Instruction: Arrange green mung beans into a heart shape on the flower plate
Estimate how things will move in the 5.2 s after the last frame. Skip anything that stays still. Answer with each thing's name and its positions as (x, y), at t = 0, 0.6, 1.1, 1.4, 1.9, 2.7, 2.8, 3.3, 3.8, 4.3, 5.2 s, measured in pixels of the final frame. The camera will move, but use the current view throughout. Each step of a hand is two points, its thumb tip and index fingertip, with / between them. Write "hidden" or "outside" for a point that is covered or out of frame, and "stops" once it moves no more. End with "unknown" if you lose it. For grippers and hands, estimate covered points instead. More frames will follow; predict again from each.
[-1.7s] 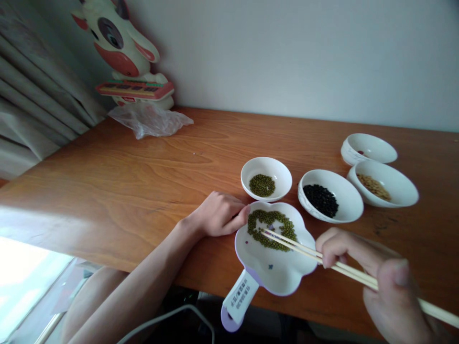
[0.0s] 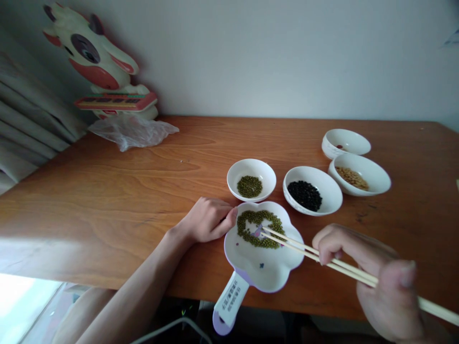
pair of wooden chopsticks: (342, 267) (339, 264) (343, 257) (355, 227) (354, 245) (351, 255) (351, 255) (344, 208) (347, 255) (336, 254) (342, 244)
right hand: (420, 285)/(331, 273) (397, 269)/(327, 268) (410, 251)/(331, 261) (452, 213)/(335, 229) (433, 238)/(340, 246) (397, 242)/(338, 259) (401, 240)/(338, 259) (418, 183)/(323, 210) (423, 251)/(334, 260) (379, 241)/(325, 257) (397, 228)/(328, 248)

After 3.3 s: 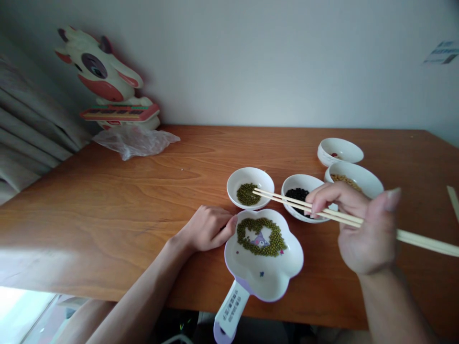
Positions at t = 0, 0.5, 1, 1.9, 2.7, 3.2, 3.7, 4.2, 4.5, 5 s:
pair of wooden chopsticks: (337, 216) (343, 262) (333, 261) (337, 251) (339, 272) (327, 274) (321, 264) (329, 268) (332, 266) (335, 268)
right hand: (400, 194)/(318, 218) (410, 257)/(331, 267) (371, 247)/(322, 265) (386, 235)/(325, 256) (427, 299)/(329, 276) (378, 281)/(314, 279) (349, 251)/(307, 267) (376, 260)/(316, 272) (376, 257)/(319, 270) (388, 263)/(322, 272)

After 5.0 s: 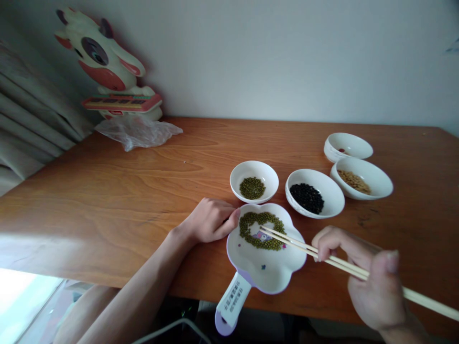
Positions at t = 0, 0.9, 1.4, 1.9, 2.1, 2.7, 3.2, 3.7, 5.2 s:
pair of wooden chopsticks: (341, 264) (340, 265) (342, 264) (359, 259) (358, 259) (357, 258) (351, 205) (349, 250) (346, 218)
right hand: (400, 261)/(327, 267) (399, 263)/(327, 268) (390, 254)/(328, 269) (443, 256)/(344, 262) (440, 258)/(345, 263) (435, 251)/(347, 265) (440, 167)/(332, 205) (440, 247)/(339, 257) (441, 196)/(330, 212)

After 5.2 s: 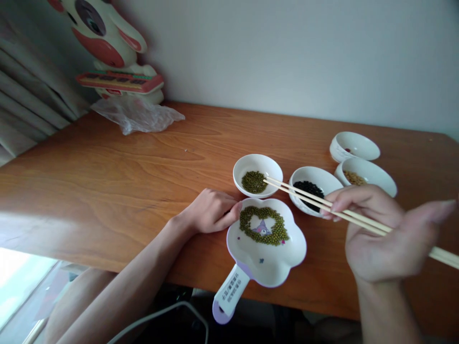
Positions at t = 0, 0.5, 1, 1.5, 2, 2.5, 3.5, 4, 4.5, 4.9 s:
pair of wooden chopsticks: (356, 219) (349, 257) (341, 258) (334, 255) (351, 254) (348, 225) (329, 248) (340, 258) stops
right hand: outside/(339, 212) (438, 263)/(332, 257) (412, 260)/(323, 259) (399, 255)/(318, 256) (434, 251)/(335, 254) (446, 218)/(334, 222) (376, 241)/(315, 252) (411, 260)/(324, 259) (398, 258)/(322, 260) (400, 255)/(324, 260)

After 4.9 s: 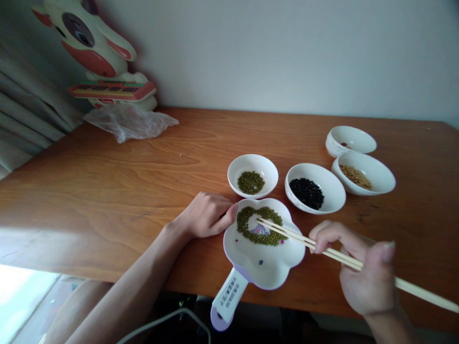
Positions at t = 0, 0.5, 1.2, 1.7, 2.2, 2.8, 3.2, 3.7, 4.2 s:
pair of wooden chopsticks: (335, 254) (366, 239) (352, 250) (342, 252) (348, 255) (345, 216) (355, 253) (337, 251) (344, 254)
right hand: (397, 250)/(322, 259) outside/(345, 238) (412, 234)/(339, 255) (383, 239)/(327, 257) (392, 244)/(330, 259) (432, 197)/(326, 215) (443, 248)/(340, 258) (390, 248)/(323, 255) (401, 248)/(326, 258)

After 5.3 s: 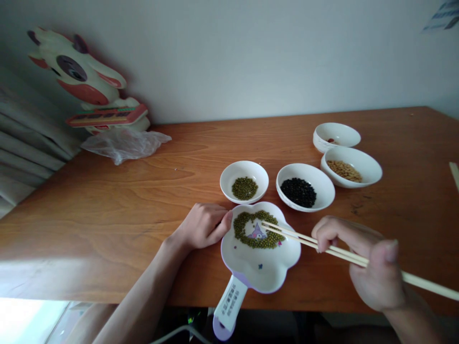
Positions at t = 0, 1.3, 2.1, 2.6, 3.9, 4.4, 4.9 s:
pair of wooden chopsticks: (339, 252) (326, 248) (324, 245) (329, 245) (329, 245) (333, 246) (334, 248)
right hand: (397, 249)/(328, 258) (366, 233)/(315, 254) (365, 233)/(314, 250) (373, 230)/(318, 252) (371, 234)/(318, 250) (385, 234)/(323, 251) (387, 240)/(323, 253)

